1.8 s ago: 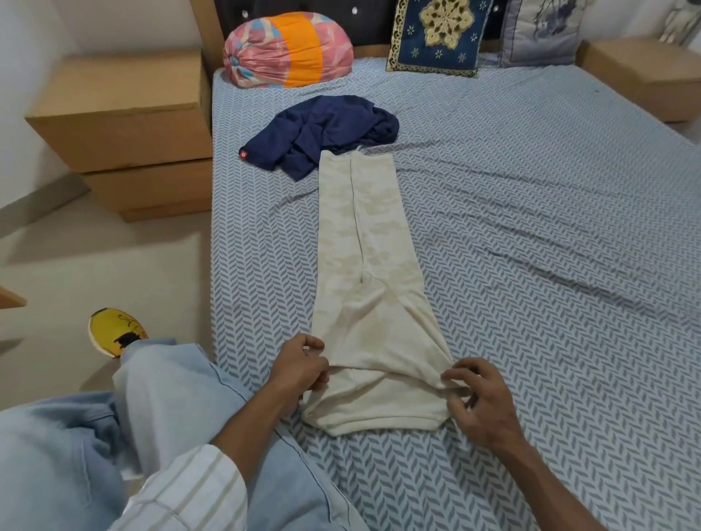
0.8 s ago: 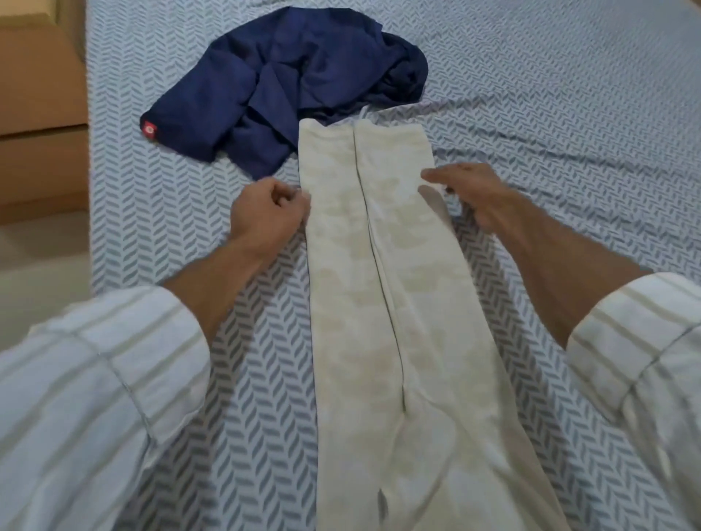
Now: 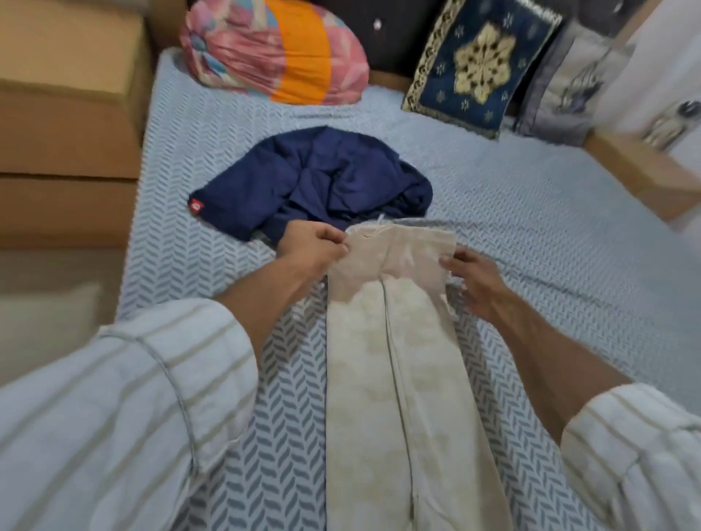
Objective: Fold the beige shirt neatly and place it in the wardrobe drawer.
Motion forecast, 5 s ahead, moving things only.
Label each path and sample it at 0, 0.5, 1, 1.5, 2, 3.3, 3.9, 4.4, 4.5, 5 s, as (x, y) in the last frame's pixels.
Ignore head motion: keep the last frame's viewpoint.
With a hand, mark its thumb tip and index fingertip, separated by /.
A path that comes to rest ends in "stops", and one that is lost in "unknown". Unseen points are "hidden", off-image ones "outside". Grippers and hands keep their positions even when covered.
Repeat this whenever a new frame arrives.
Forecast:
beige shirt: (403, 416) (408, 479) (402, 487) (402, 484) (403, 473) outside outside outside outside outside
left hand: (349, 249)/(348, 245) (343, 404)/(362, 398) (356, 431)/(332, 450) (348, 343)/(330, 369) (340, 318)/(328, 320) outside outside outside outside outside
right hand: (438, 264)/(437, 260) (497, 418)/(501, 403) (477, 426)/(501, 437) (451, 340)/(452, 353) (450, 320)/(457, 329) outside outside outside outside outside/(535, 511)

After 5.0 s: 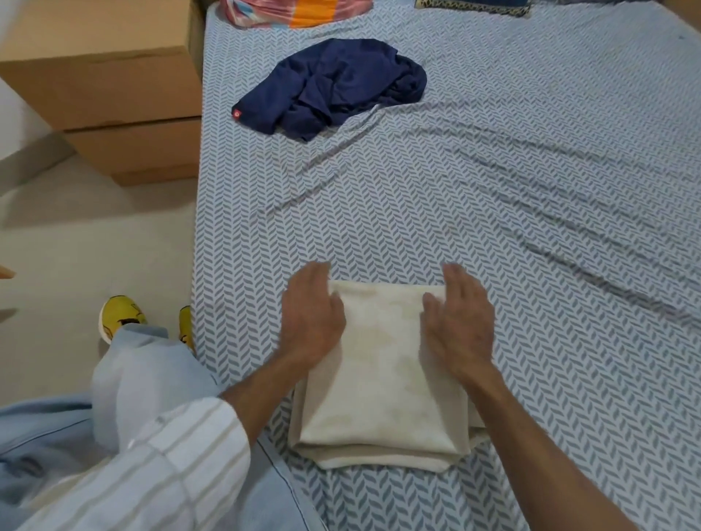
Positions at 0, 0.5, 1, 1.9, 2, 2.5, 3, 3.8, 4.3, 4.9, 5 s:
beige shirt: (383, 374) (383, 374) (383, 375) (351, 188) (348, 203) (345, 313) (346, 354) (346, 353) (346, 352) (323, 322) (307, 311)
left hand: (330, 291)/(325, 271) (365, 338)/(358, 298) (334, 326)/(305, 316) (275, 240)/(279, 210) (272, 251)/(275, 221) (299, 345)/(300, 313) (258, 415)/(286, 398) (287, 317)/(259, 326) (295, 319)/(292, 318) (262, 294)/(270, 285) (236, 294)/(243, 272)
right hand: (430, 294)/(447, 269) (387, 334)/(392, 294) (433, 331)/(464, 324) (414, 239)/(412, 198) (409, 255)/(408, 221) (398, 357)/(395, 316) (440, 385)/(415, 354) (398, 307)/(457, 299) (384, 312)/(394, 307) (376, 274)/(373, 270) (362, 263)/(357, 262)

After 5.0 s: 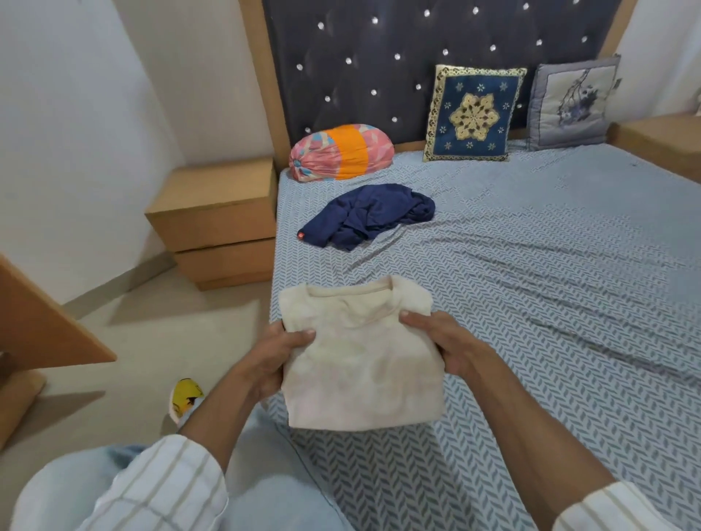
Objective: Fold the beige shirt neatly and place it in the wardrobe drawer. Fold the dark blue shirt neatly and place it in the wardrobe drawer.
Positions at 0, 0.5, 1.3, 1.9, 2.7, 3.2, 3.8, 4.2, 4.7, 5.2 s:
beige shirt: (360, 357) (235, 346) (67, 326) outside outside outside outside outside outside outside
left hand: (318, 339)/(320, 327) (170, 333)/(165, 308) outside/(10, 315) outside outside outside outside outside outside outside
right hand: (397, 318)/(394, 321) (269, 288)/(268, 287) (101, 279)/(111, 293) outside outside outside outside outside outside outside

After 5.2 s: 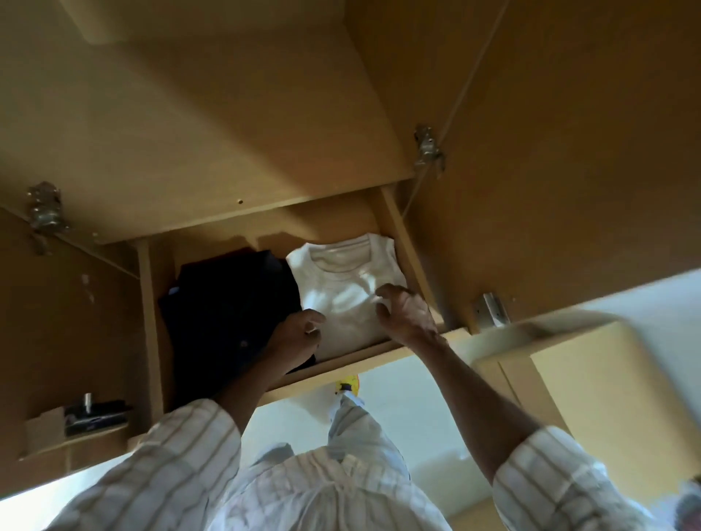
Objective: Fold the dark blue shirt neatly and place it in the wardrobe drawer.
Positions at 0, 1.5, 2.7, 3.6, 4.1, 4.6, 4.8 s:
left hand: (315, 333)/(326, 323) outside outside outside outside outside outside
right hand: (378, 305)/(375, 292) outside outside outside outside outside outside

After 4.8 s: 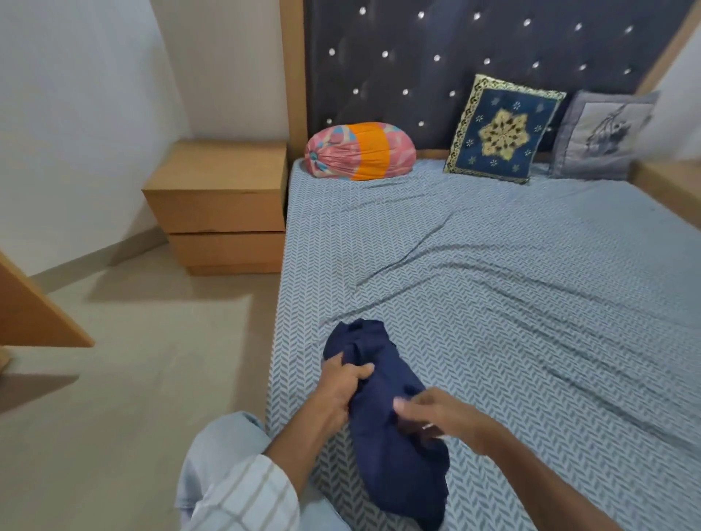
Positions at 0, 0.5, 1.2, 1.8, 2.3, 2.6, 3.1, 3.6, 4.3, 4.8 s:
dark blue T-shirt: (389, 422) (393, 377) (386, 368) (408, 347) (425, 329) (439, 313) (420, 327) (419, 336) (405, 337) (442, 370)
left hand: (373, 373)/(372, 366) (378, 339)/(355, 289) (421, 247)/(416, 246) (420, 221)/(431, 221) (463, 194)/(484, 188) (384, 237)/(343, 270) (362, 213)/(365, 207) (329, 216)/(369, 213) (333, 224)/(358, 230) (443, 332)/(434, 329)
right hand: (388, 412)/(407, 432) (398, 305)/(394, 299) (411, 288)/(401, 249) (475, 192)/(480, 178) (533, 152)/(539, 170) (615, 124)/(577, 126) (548, 217)/(553, 222) (580, 250)/(556, 245) (558, 249)/(533, 251) (542, 212)/(526, 200)

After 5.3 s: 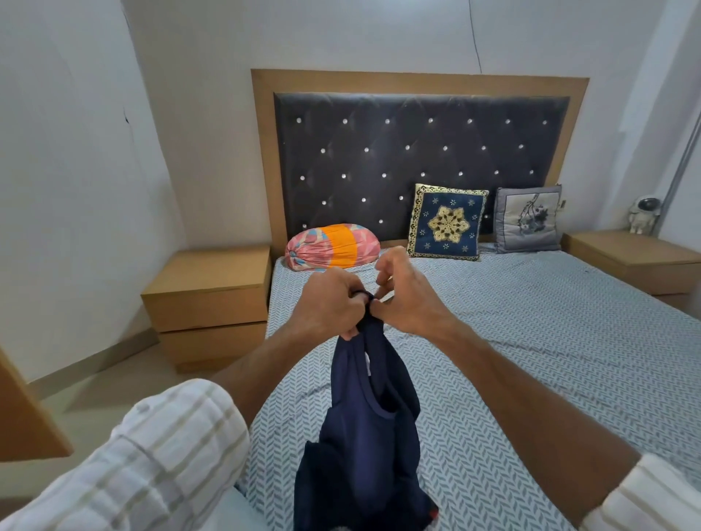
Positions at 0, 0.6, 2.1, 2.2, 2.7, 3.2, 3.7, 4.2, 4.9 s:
dark blue T-shirt: (367, 432) (346, 424) (356, 381) (347, 372) (382, 289) (364, 280) (378, 321) (389, 342) (395, 352)
left hand: (358, 292)/(366, 301) (313, 259)/(327, 262) (270, 278)/(266, 285) (266, 268)/(267, 270) (284, 175)/(285, 168) (270, 145)/(283, 150) (294, 210)/(301, 225) (305, 247)/(295, 237) (289, 253)/(288, 256)
right hand: (376, 304)/(379, 270) (352, 376)/(351, 377) (449, 324)/(434, 327) (452, 293)/(438, 298) (475, 183)/(468, 191) (451, 184)/(480, 202) (485, 221)/(497, 230) (471, 255)/(480, 261) (499, 290)/(507, 293)

